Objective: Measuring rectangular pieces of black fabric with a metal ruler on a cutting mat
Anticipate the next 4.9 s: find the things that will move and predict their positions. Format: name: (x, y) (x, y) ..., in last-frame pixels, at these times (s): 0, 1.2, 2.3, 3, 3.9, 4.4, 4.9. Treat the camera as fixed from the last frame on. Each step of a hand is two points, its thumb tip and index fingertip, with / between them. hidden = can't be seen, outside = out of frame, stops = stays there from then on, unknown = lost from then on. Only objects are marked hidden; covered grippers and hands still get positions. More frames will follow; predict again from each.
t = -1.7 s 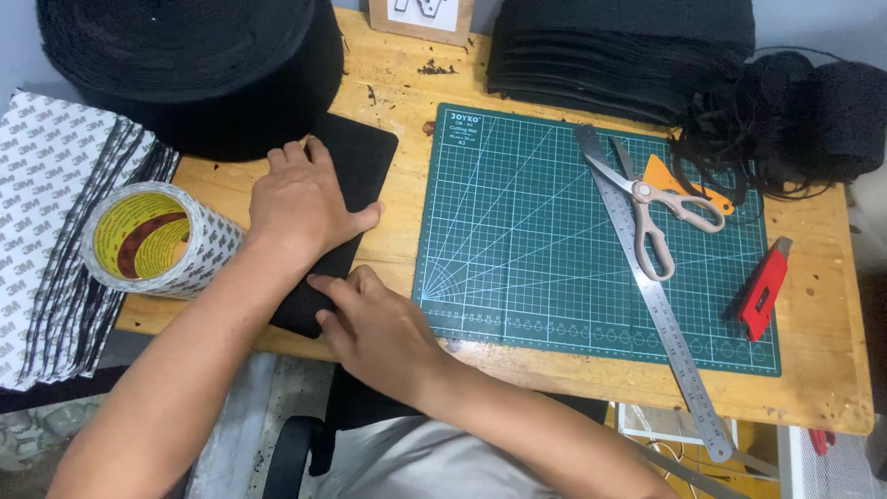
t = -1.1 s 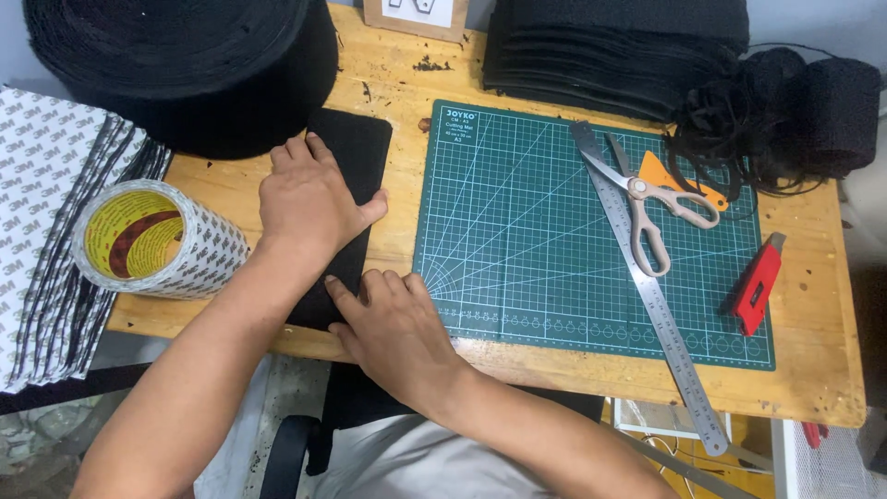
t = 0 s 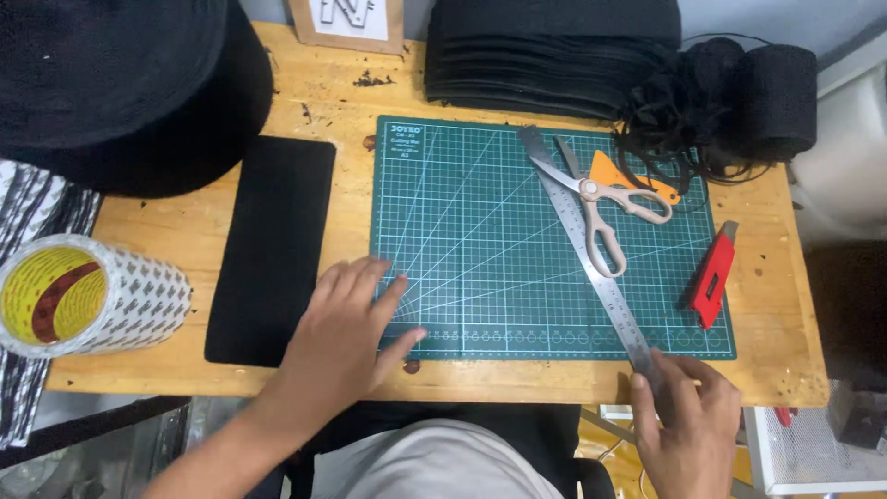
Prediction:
rectangular black fabric piece: hidden hidden (550, 5) outside (460, 233) (458, 253) (467, 259)
left hand: (424, 334)/(403, 279) (423, 342)/(414, 291) (443, 218)/(427, 178) outside (398, 110)/(429, 102) (411, 158)/(429, 138) (436, 153)/(429, 106)
right hand: (636, 384)/(651, 355) (672, 365)/(678, 343) (571, 71)/outside (572, 32)/outside (488, 315)/(517, 225) (504, 277)/(516, 248) (508, 299)/(527, 256)

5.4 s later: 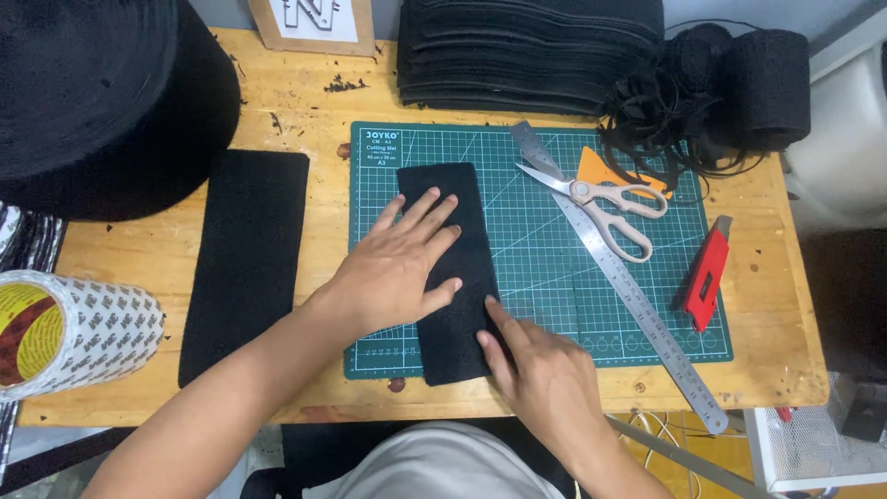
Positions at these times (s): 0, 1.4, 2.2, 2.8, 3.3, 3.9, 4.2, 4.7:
rectangular black fabric piece: (452, 273) (451, 259) (424, 237) (424, 240) (423, 249) stops
beige-handled scissors: (592, 200) (592, 200) (592, 200) (592, 200) (592, 200) (592, 200) (592, 200) (617, 172)
orange plastic scraper: (607, 173) (607, 173) (607, 173) (607, 173) (607, 173) (607, 173) (607, 173) (623, 149)
left hand: (461, 284)/(458, 231) (422, 254)/(427, 205) (387, 238)/(397, 193) (388, 237)/(395, 198) (389, 239)/(393, 199) (392, 244)/(388, 207) stops
right hand: (481, 338)/(488, 300) (458, 353)/(456, 315) (408, 336)/(403, 300) (407, 340)/(400, 302) (410, 334)/(403, 301) (481, 277)/(481, 254) (607, 239)/(624, 216) (615, 180)/(640, 173)

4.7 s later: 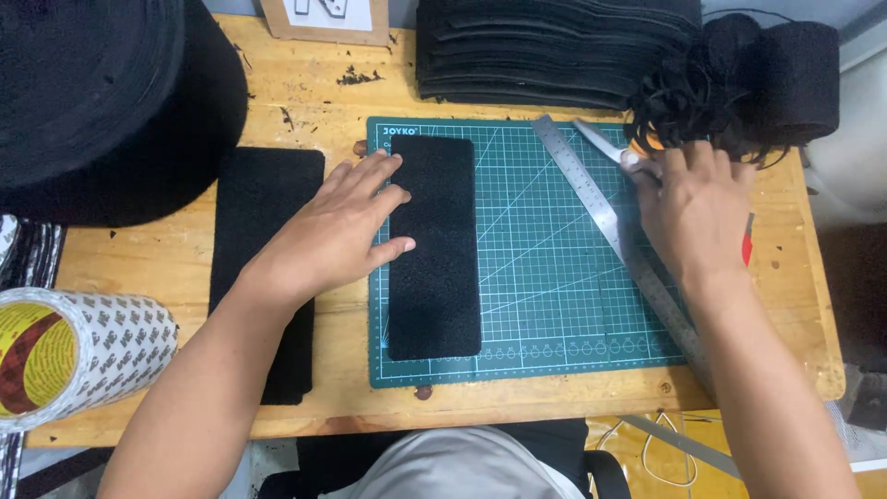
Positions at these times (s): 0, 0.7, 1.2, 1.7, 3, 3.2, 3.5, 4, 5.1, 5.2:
rectangular black fabric piece: (434, 247) (434, 247) (434, 247) (434, 247) (446, 258) (458, 305) (459, 329) stops
metal ruler: (638, 268) (641, 269) (673, 279) (630, 368) (664, 269) (654, 287) (636, 294) (608, 267) (578, 226) (578, 224)
orange plastic scraper: (649, 144) (671, 154) stops
left hand: (408, 247)/(406, 200) (413, 253)/(406, 208) (425, 248)/(419, 193) (432, 298)/(439, 281) (471, 344)/(451, 288) (489, 397)/(464, 342) (482, 352)/(453, 289) (465, 350)/(444, 295) stops
right hand: (638, 175)/(665, 168) (607, 245)/(640, 241) (651, 269)/(661, 217) (558, 364)/(543, 302) (600, 263)/(599, 215) (566, 282)/(561, 233) (556, 293)/(542, 246) (549, 279)/(531, 235) (549, 272)/(531, 229) (548, 269)/(531, 229)

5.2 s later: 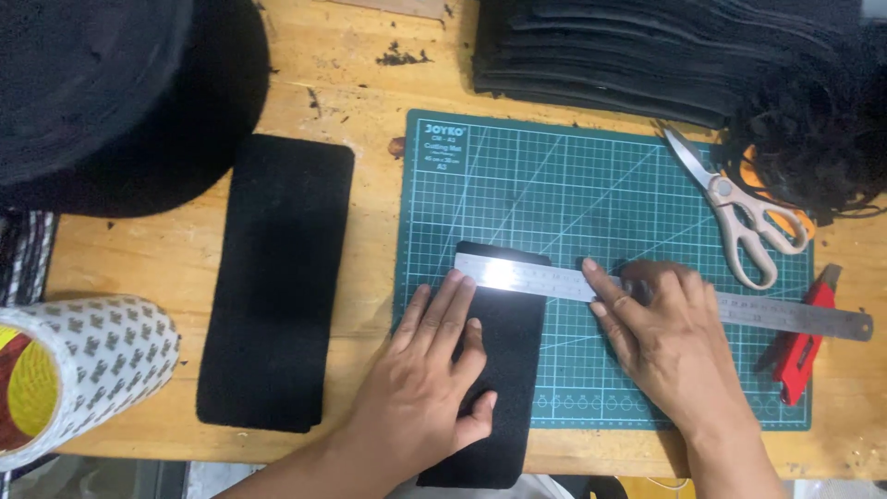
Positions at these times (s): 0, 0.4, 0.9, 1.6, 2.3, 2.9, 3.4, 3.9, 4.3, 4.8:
metal ruler: (663, 297) (660, 298) (661, 301) (659, 301) (661, 302) (661, 304) (658, 302) (661, 304) (663, 304) (671, 313)
right hand: (597, 310)/(586, 265) (594, 313)/(586, 264) (597, 316)/(587, 266) (594, 318)/(583, 267) (594, 318)/(569, 275) (595, 318)/(567, 281) (593, 310)/(564, 277) (591, 314)/(565, 276) (590, 315)/(563, 277) (590, 309)/(584, 266)

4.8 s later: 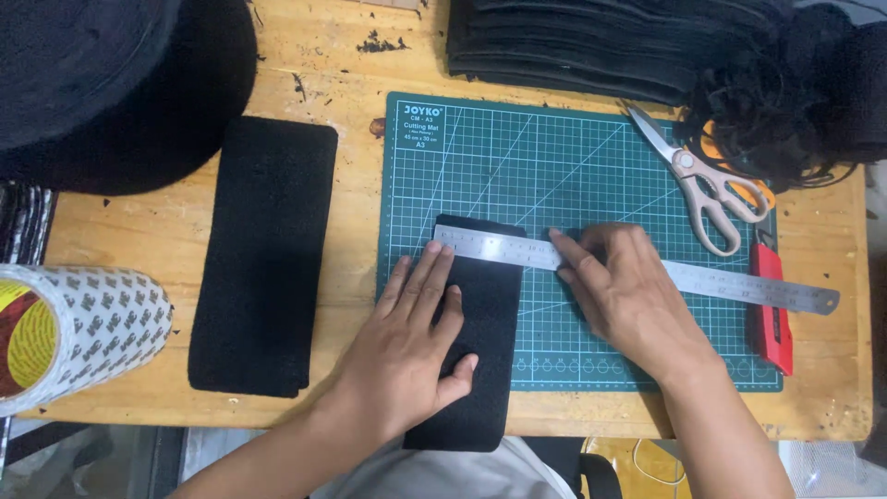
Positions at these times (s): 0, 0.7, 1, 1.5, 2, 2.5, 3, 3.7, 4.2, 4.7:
rectangular black fabric piece: (468, 331) (468, 331) (468, 331) (468, 331) (468, 331) (468, 331) (468, 331) (468, 331) (475, 279) (484, 233)
metal ruler: (635, 270) (642, 271) (638, 271) (631, 265) (626, 263) (629, 262) (631, 262) (633, 265) (716, 276) (679, 318)
left hand: (473, 356)/(456, 294) (475, 361)/(458, 301) (475, 358)/(456, 299) (475, 359)/(457, 297) (473, 358)/(456, 296) (474, 360)/(458, 295) (477, 360)/(459, 293) (473, 357)/(459, 288) (471, 295)/(460, 224) (411, 270)/(460, 246)
right hand: (562, 273)/(554, 230) (574, 274)/(549, 233) (572, 277)/(548, 233) (571, 274)/(544, 238) (573, 276)/(542, 237) (570, 279)/(544, 235) (571, 276)/(546, 236) (571, 270)/(561, 229) (632, 256)/(643, 223) (597, 325)/(589, 271)

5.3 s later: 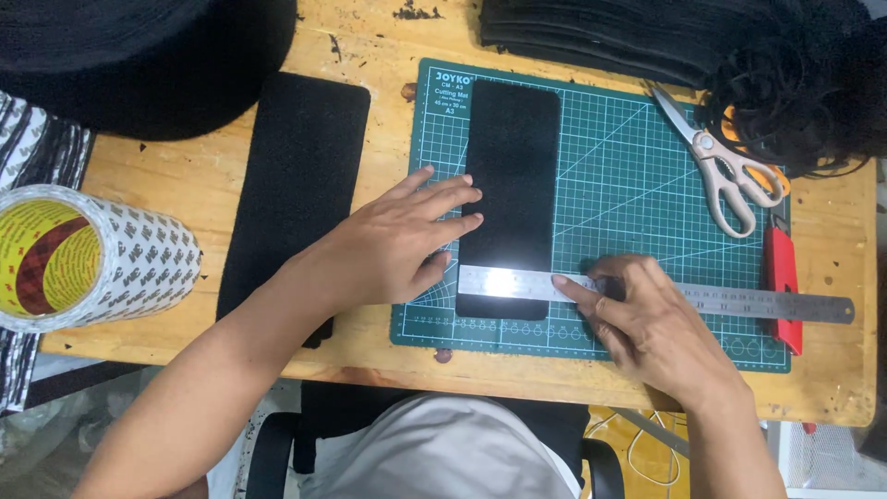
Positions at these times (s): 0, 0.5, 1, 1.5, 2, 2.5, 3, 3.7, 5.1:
left hand: (446, 259)/(479, 221) (459, 277)/(481, 221) (460, 280)/(483, 220) (461, 279)/(483, 221) (461, 277)/(484, 219) (461, 277)/(484, 219) (460, 281)/(483, 218) (459, 289)/(480, 221) (457, 292)/(482, 219)

